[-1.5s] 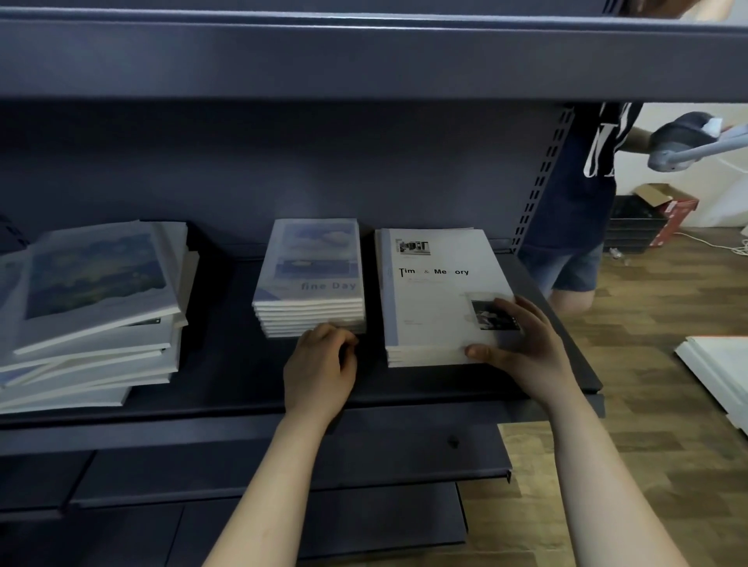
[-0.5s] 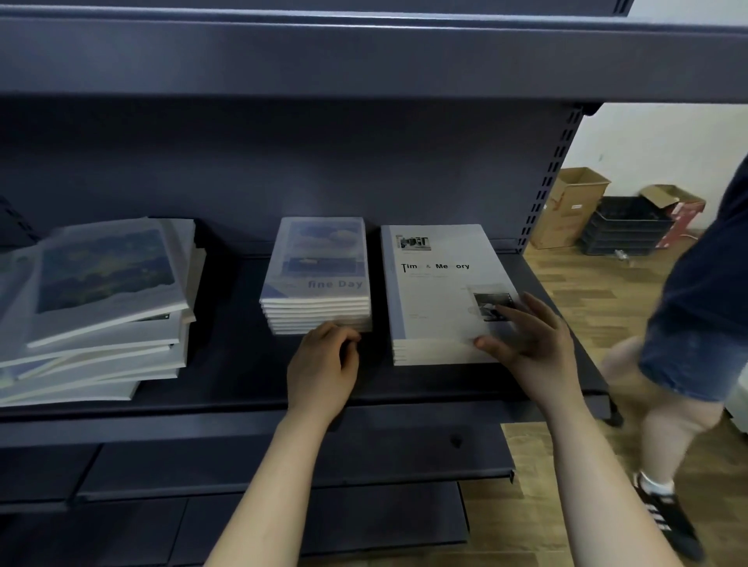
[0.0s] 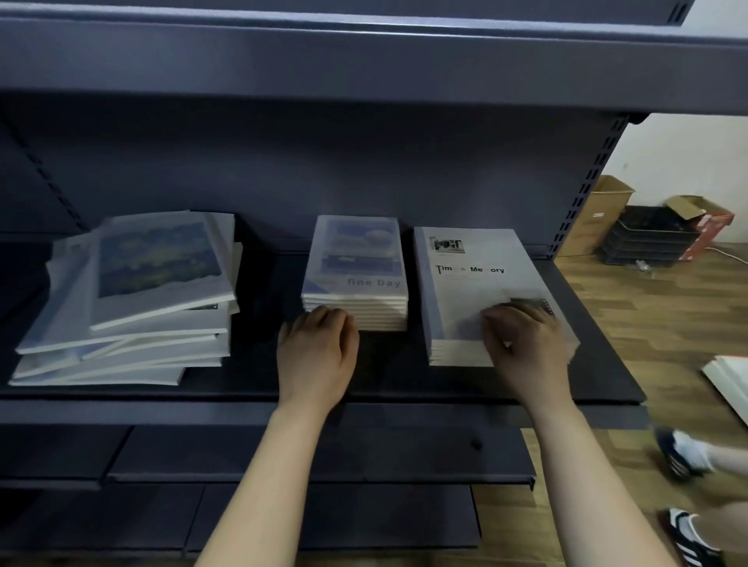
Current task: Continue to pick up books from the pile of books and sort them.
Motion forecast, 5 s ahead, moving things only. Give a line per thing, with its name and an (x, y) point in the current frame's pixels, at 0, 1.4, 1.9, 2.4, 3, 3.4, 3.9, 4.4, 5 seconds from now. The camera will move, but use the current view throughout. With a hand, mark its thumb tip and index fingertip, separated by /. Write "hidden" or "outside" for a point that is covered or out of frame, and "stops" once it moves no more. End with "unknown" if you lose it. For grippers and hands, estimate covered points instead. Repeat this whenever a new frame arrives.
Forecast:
small notebook with blue and yellow starry cover: (160, 265) (153, 259) (171, 250) (294, 252) (359, 275) (359, 268) (354, 260) (352, 252) (351, 249)
left hand: (346, 321)/(341, 341) (163, 283)/(120, 277) (136, 263)/(109, 264) (231, 264)/(241, 260) (285, 324)/(294, 320) (295, 333)/(298, 335) stops
right hand: (489, 324)/(484, 322) (318, 357)/(315, 350) (319, 357)/(314, 348) (353, 291)/(341, 289) (370, 308)/(387, 278) (357, 313)/(383, 282) (360, 306)/(380, 270) (359, 295)/(377, 264) (372, 293)/(377, 262)

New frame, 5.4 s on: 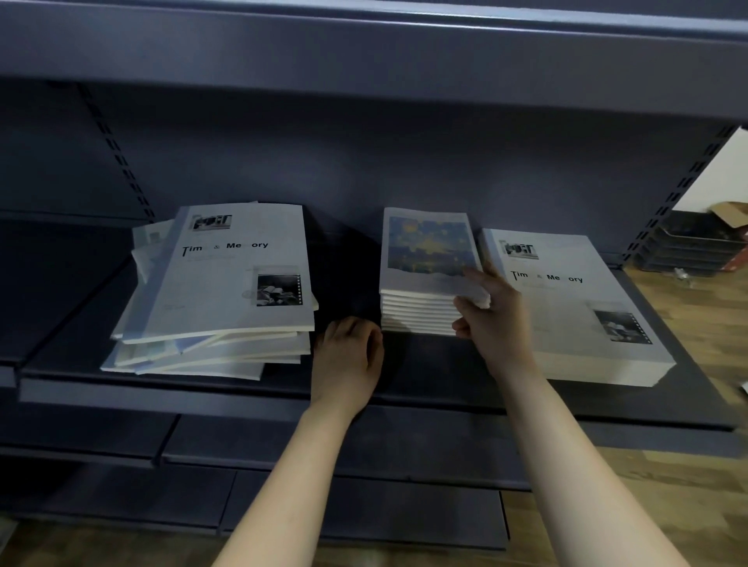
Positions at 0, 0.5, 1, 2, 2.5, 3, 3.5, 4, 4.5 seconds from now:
white Time & Memory notebook with two small photos: (228, 268) (228, 268) (234, 267) (289, 225) (431, 239) (567, 272) (570, 296) stops
left hand: (375, 337)/(376, 336) (348, 288)/(349, 281) (211, 290)/(183, 281) (194, 262)/(203, 255) (363, 278)/(368, 272) (464, 333)/(467, 339) (469, 347)/(467, 352) stops
right hand: (458, 301)/(460, 269) (409, 335)/(400, 325) (374, 348)/(367, 341) (389, 333)/(379, 334) (498, 318)/(504, 298) (643, 334)/(644, 314) (645, 336)/(644, 340) (596, 351)/(614, 333) (593, 353)/(612, 326)

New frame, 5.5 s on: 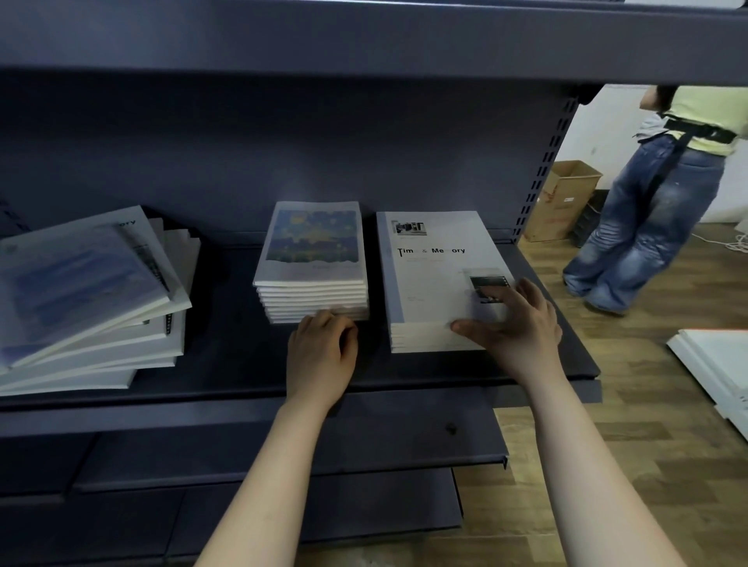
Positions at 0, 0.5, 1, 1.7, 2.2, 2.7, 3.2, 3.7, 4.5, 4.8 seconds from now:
small blue Want to do notebook: (68, 291) (68, 291) (68, 291) (86, 287) (92, 286) (92, 257) (260, 237) (316, 265) (317, 243) (316, 240)
left hand: (350, 333)/(352, 337) (307, 316)/(306, 324) (160, 294)/(166, 295) (68, 304)/(5, 309) (77, 299)/(17, 315) (1, 267)/outside (176, 249)/(177, 241) (239, 305)/(253, 300) (253, 325)/(259, 315) (252, 326)/(259, 318)
right hand: (452, 322)/(480, 289) (436, 312)/(431, 310) (331, 322)/(323, 316) (278, 354)/(272, 350) (277, 355)/(271, 349) (276, 354)/(270, 348) (305, 287)/(309, 275) (343, 290)/(361, 275) (319, 290)/(343, 261) (318, 283)/(342, 254)

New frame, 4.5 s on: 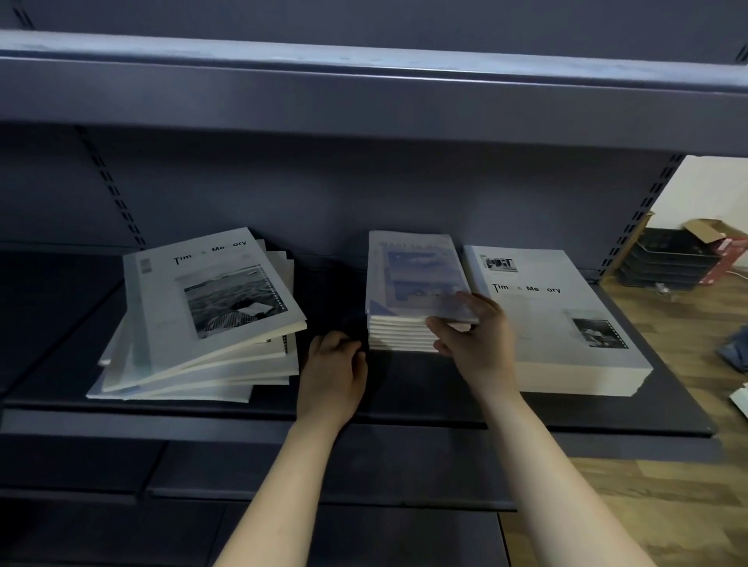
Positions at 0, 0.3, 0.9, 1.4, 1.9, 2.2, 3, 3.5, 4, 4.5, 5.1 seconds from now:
white Time & Memory notebook with large beach photo: (210, 295) (210, 295) (210, 295) (210, 295) (210, 295) (210, 295) (222, 284) (295, 252) (443, 272) (559, 286) (553, 320)
left hand: (358, 350)/(360, 340) (357, 351)/(360, 343) (358, 349)/(360, 339) (357, 350)/(361, 339) (290, 319)/(292, 307) (213, 324)/(191, 323) (152, 298)/(132, 297) (220, 290)/(220, 277) (373, 303)/(377, 289) (451, 342)/(458, 351) (453, 370)/(456, 371)
right hand: (429, 322)/(450, 295) (427, 315)/(448, 288) (427, 313)/(446, 287) (432, 320)/(444, 299) (403, 362)/(400, 355) (383, 370)/(377, 365) (386, 373)/(377, 367) (399, 350)/(385, 352) (500, 326)/(513, 313) (625, 332)/(632, 317) (617, 342)/(629, 331)

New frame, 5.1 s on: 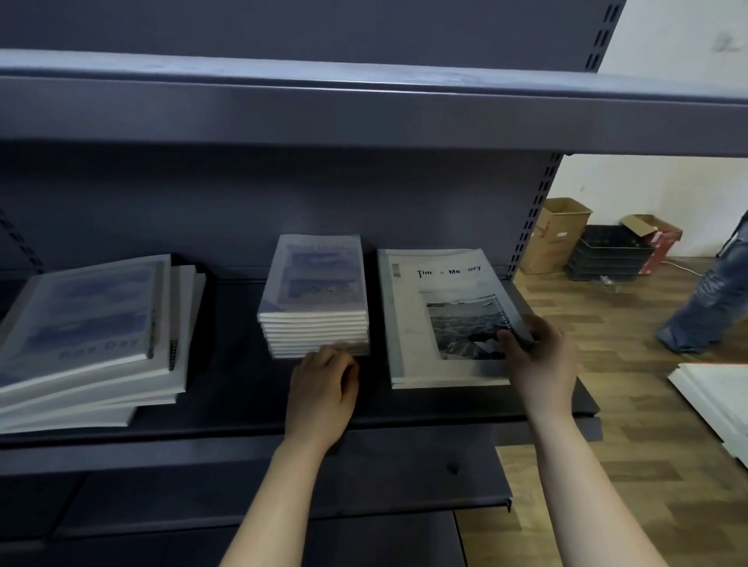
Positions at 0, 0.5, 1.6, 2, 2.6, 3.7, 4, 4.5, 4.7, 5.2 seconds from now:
white Time & Memory notebook with large beach photo: (450, 316) (454, 317) (447, 302) stops
small blue fine Day notebook: (79, 323) (79, 323) (79, 323) (79, 323) (79, 323) (79, 323) (79, 323) (94, 318) (99, 319) (179, 280)
left hand: (351, 373)/(356, 373) (352, 373)/(356, 374) (351, 374)/(355, 374) (352, 374)/(355, 375) (351, 376)/(354, 376) (206, 348)/(210, 346) (120, 346)/(121, 347) (78, 342)/(24, 340) (93, 338)/(20, 342) (93, 301)/(103, 301)
right hand: (502, 333)/(514, 321) (474, 364)/(491, 341) (463, 369)/(485, 314) (459, 365)/(483, 312) (460, 364)/(484, 313) (355, 344)/(348, 335) (304, 363)/(295, 356) (273, 385)/(263, 377) (275, 386)/(264, 378) (264, 352)/(257, 354)

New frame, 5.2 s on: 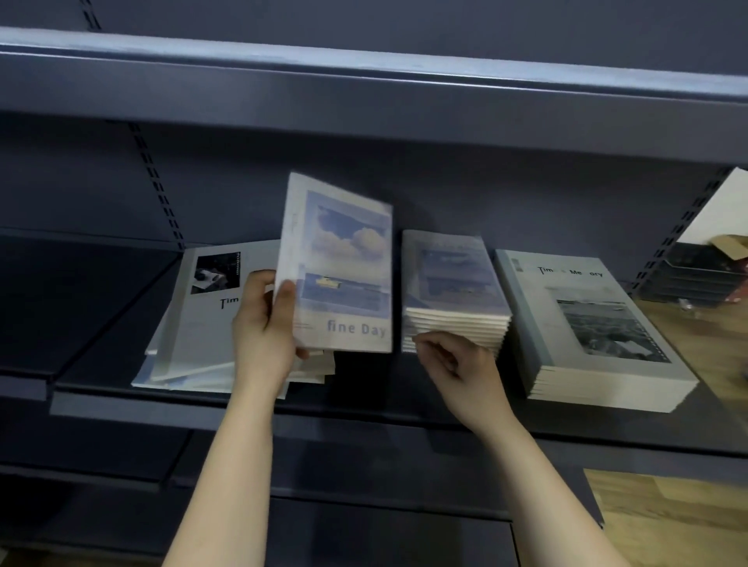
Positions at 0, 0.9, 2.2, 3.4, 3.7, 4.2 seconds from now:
small blue fine Day notebook: (338, 268) (461, 299) (453, 271) stops
left hand: (285, 282)/(290, 283) (390, 323)/(409, 330) (396, 354)/(399, 355) (399, 355)/(402, 355) (382, 339)/(384, 333) (270, 332)/(271, 323)
right hand: (421, 347)/(413, 348) (503, 325)/(502, 316) (459, 317)/(477, 286) (471, 323)/(483, 298) (469, 346)/(470, 338) (398, 371)/(391, 363)

